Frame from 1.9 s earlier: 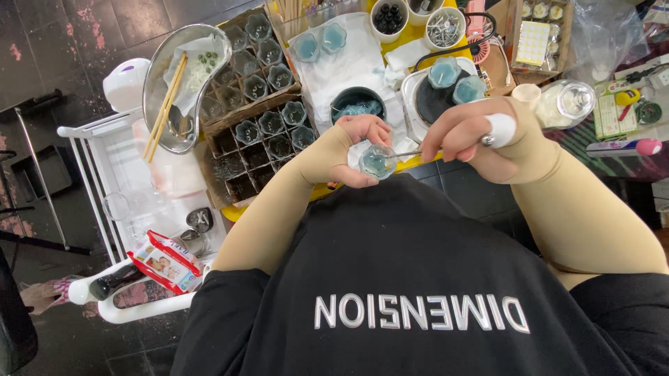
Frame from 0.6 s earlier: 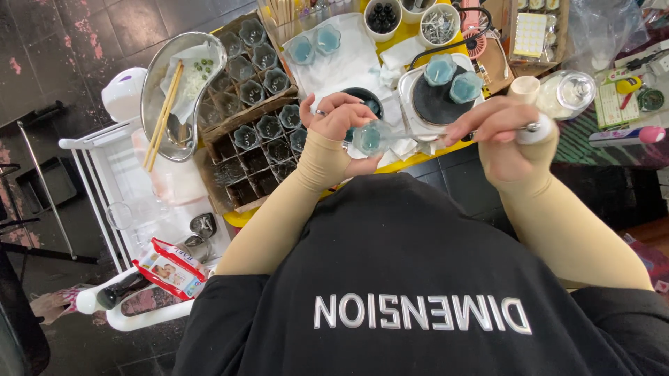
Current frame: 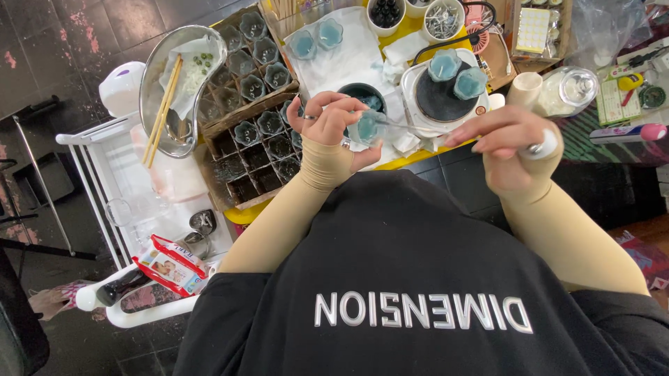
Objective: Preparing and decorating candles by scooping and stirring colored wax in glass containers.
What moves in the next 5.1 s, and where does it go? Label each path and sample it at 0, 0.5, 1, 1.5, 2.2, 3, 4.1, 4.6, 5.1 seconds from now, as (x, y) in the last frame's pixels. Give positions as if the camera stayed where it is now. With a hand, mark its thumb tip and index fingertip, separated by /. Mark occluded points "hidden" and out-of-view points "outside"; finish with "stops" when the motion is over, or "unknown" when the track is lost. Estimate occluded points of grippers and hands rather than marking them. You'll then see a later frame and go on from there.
long metal stirring spoon: (434, 131) (432, 151) (414, 150) (424, 149) (423, 150) (423, 153) (420, 123) (400, 127) (401, 126)
faceted glass with blue wax: (365, 126) (369, 128) (372, 128) (373, 131) (374, 132) (371, 132) (364, 160) (360, 169) (360, 169)
left hand: (380, 142)/(356, 125) (384, 141)/(356, 125) (384, 142)/(361, 124) (384, 148)/(363, 127) (381, 152)/(366, 128) (381, 150)/(360, 129) (354, 184)/(376, 149) (345, 192)/(369, 161) (345, 192)/(367, 160)
right hand: (506, 151)/(488, 149) (475, 187)/(465, 180) (447, 161)/(434, 167) (461, 164)/(450, 172) (454, 184)/(464, 180) (462, 167)/(462, 174) (514, 66)/(483, 97) (444, 87)/(454, 111) (439, 76)/(450, 106)

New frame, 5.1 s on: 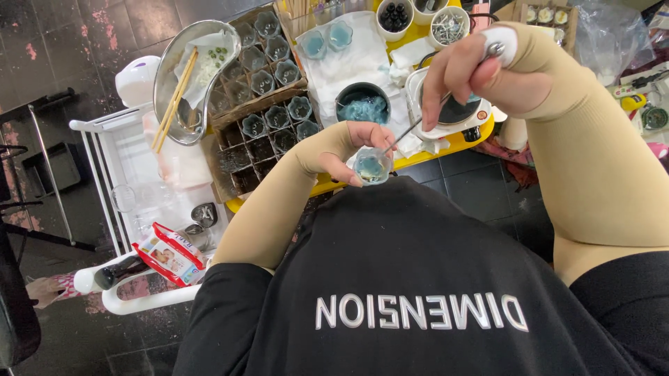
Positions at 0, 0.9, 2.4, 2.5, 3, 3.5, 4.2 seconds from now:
long metal stirring spoon: (420, 120) (418, 126) (410, 130) (402, 123) (404, 120) (422, 109) (461, 110)
faceted glass with blue wax: (372, 165) (364, 153) (360, 161) (366, 164) (377, 159) (384, 156) (391, 128)
left hand: (356, 187)/(380, 157) (354, 179)/(373, 148) (347, 182)/(371, 152) (352, 185)/(377, 155) (364, 183)/(389, 151) (370, 179)/(393, 146) (396, 152)/(389, 117)
right hand: (463, 72)/(470, 104) (482, 122)/(465, 131) (511, 77)/(472, 111) (476, 55)/(450, 101) (444, 64)/(445, 94) (488, 75)/(476, 99) (539, 92)/(506, 103)

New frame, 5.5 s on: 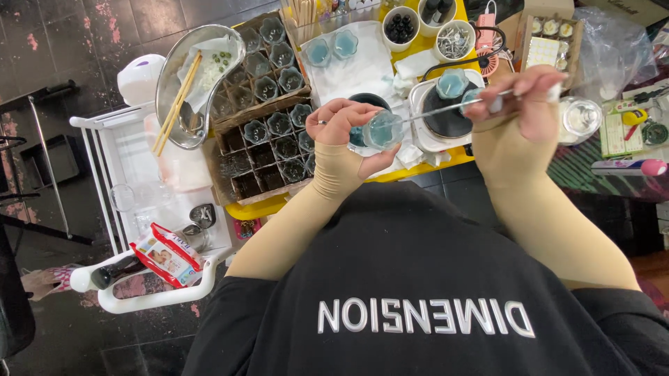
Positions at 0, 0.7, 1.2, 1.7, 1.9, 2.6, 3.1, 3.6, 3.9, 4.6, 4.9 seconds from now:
long metal stirring spoon: (460, 106) (447, 115) (461, 133) (419, 174) (437, 153) (442, 153) (433, 159) (428, 157) (414, 181) (415, 189) (416, 186)
left hand: (394, 148)/(376, 121) (398, 161)/(382, 133) (394, 158)/(379, 126) (399, 149)/(376, 115) (396, 151)/(378, 120) (390, 149)/(372, 121) (391, 148)/(372, 124) (391, 148)/(372, 122) (392, 150)/(365, 128) (396, 147)/(361, 136) (395, 145)/(362, 133)
right hand: (561, 84)/(521, 105) (529, 62)/(501, 93) (587, 115)/(542, 118) (431, 233)/(437, 212) (454, 215)/(458, 192) (497, 175)/(481, 166) (464, 195)/(459, 179) (465, 182)/(455, 173) (438, 240)/(434, 208) (428, 261)/(433, 223) (431, 256)/(436, 218)

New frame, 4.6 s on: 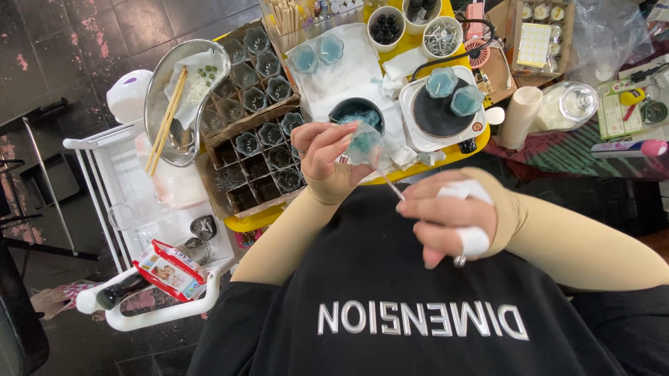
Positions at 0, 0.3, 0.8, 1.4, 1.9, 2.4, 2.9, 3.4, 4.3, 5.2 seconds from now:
long metal stirring spoon: (401, 196) (403, 193) (407, 193) (410, 187) (399, 198) (418, 178) (412, 177) (408, 130) (402, 125) (396, 129)
faceted glass with blue wax: (363, 144) (363, 139) (362, 140) (362, 139) (363, 139) (364, 139) (363, 139) (355, 143) hidden (342, 127)
left hand: (382, 153)/(345, 145) (381, 151)/(346, 142) (381, 152)/(345, 143) (381, 151)/(345, 142) (380, 144)/(349, 135) (385, 149)/(348, 139) (384, 146)/(349, 136) (360, 163)/(352, 131) (334, 131)/(349, 115) (335, 152)/(333, 113)
right hand: (419, 267)/(421, 230) (422, 262)/(424, 225) (438, 253)/(439, 220) (444, 251)/(439, 219) (423, 256)/(418, 225) (444, 237)/(437, 207) (437, 225)/(428, 203) (449, 116)/(431, 123) (433, 115)/(421, 122) (413, 128)/(407, 135)

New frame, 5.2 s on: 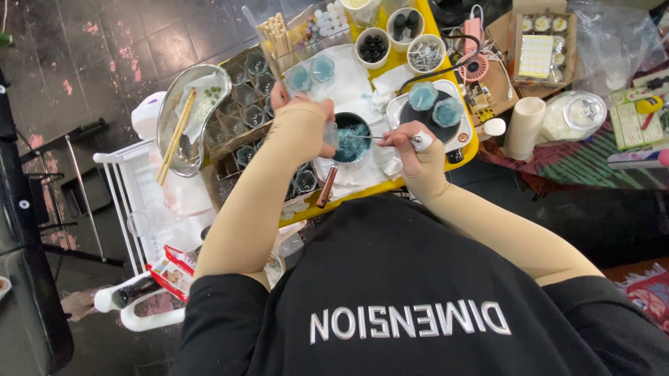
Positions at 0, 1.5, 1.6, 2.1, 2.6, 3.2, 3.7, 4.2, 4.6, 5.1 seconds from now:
long metal stirring spoon: (380, 138) (378, 143) (381, 138) (468, 116) (494, 115) (526, 110) (515, 109) (504, 112) (510, 113) (523, 114)
faceted glass with blue wax: (329, 136) hidden hidden (249, 178) stops
faceted glass with blue wax: (322, 69) (322, 69) (322, 69) (331, 71) (333, 72) (334, 80) (396, 127) (418, 132) (413, 128) (413, 128)
left hand: (326, 160)/(324, 123) (274, 161)/(250, 148) (291, 158)/(271, 144) (337, 91)/(325, 62) (333, 90)/(320, 65) (333, 97)/(332, 56) (398, 144)/(387, 86) (424, 153)/(408, 109) (424, 157)/(392, 101) (434, 139)/(430, 108)
right hand: (396, 137)/(391, 144) (396, 146)/(391, 151) (400, 142)/(397, 148) (550, 107)/(520, 113) (583, 109)/(546, 113) (609, 107)/(572, 116) (574, 115)/(547, 115) (556, 116)/(533, 115) (563, 115)/(538, 115) (582, 119)/(554, 116)

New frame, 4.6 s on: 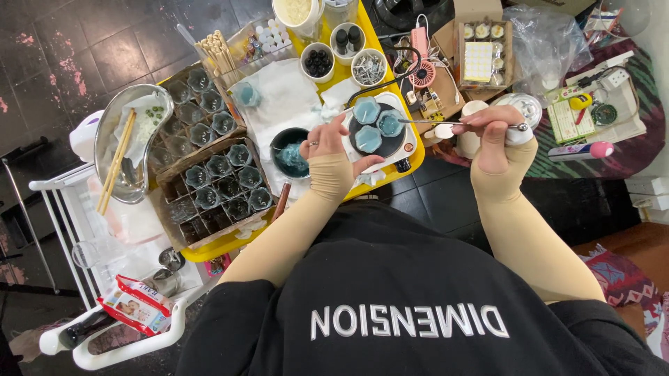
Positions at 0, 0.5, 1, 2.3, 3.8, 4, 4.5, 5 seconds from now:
long metal stirring spoon: (452, 123) (463, 124) (476, 127) (343, 178) (320, 211) (318, 216) (315, 213) (308, 231)
faceted glass with blue wax: (391, 123) (394, 125) (398, 123) (314, 184) (289, 187) stops
left hand: (381, 167)/(343, 115) (390, 148)/(382, 118) (398, 146)/(388, 111) (327, 203)/(318, 170) (307, 201)/(287, 174) (309, 196)/(288, 171) stops
right hand: (498, 125)/(478, 124) (516, 127)/(493, 124) (530, 130)/(505, 129) (379, 186)/(382, 181) (341, 232)/(339, 231) (339, 242)/(337, 234) (337, 243)/(334, 234) (333, 266)/(330, 255)

